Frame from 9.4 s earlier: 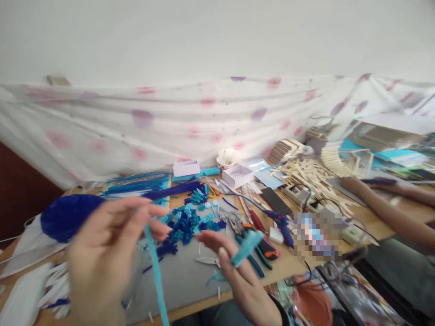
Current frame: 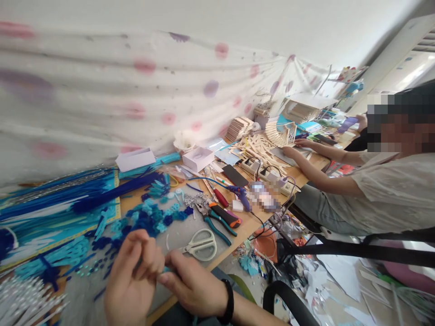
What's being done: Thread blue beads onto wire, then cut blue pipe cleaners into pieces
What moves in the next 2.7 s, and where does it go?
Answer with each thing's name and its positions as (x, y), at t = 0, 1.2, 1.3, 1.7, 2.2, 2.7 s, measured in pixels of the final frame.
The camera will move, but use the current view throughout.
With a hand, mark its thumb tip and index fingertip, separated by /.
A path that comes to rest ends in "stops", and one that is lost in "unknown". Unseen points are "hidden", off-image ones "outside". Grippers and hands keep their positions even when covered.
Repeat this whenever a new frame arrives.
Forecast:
bunch of light blue pipe cleaners: (165, 270) (161, 269) (164, 268) (161, 260) (191, 225) (196, 218)
left hand: (143, 239)/(148, 237) (97, 230)/(95, 250) (96, 231)/(96, 251) (136, 219)/(143, 247) (154, 170)/(152, 168) (133, 168)/(137, 168)
right hand: (154, 282)/(157, 280) (204, 279)/(211, 298) (208, 277)/(211, 293) (154, 258)/(155, 267) (188, 243)/(190, 255) (194, 229)/(193, 243)

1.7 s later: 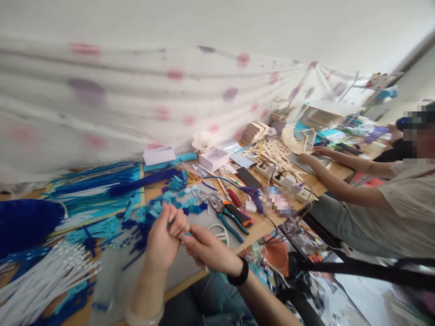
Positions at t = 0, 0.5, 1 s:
bunch of light blue pipe cleaners: (185, 237) (208, 216) (212, 211)
left hand: (168, 200)/(172, 224) (174, 165)/(173, 164) (156, 163)/(160, 163)
right hand: (180, 235)/(177, 246) (206, 229)/(206, 242) (211, 219)/(208, 233)

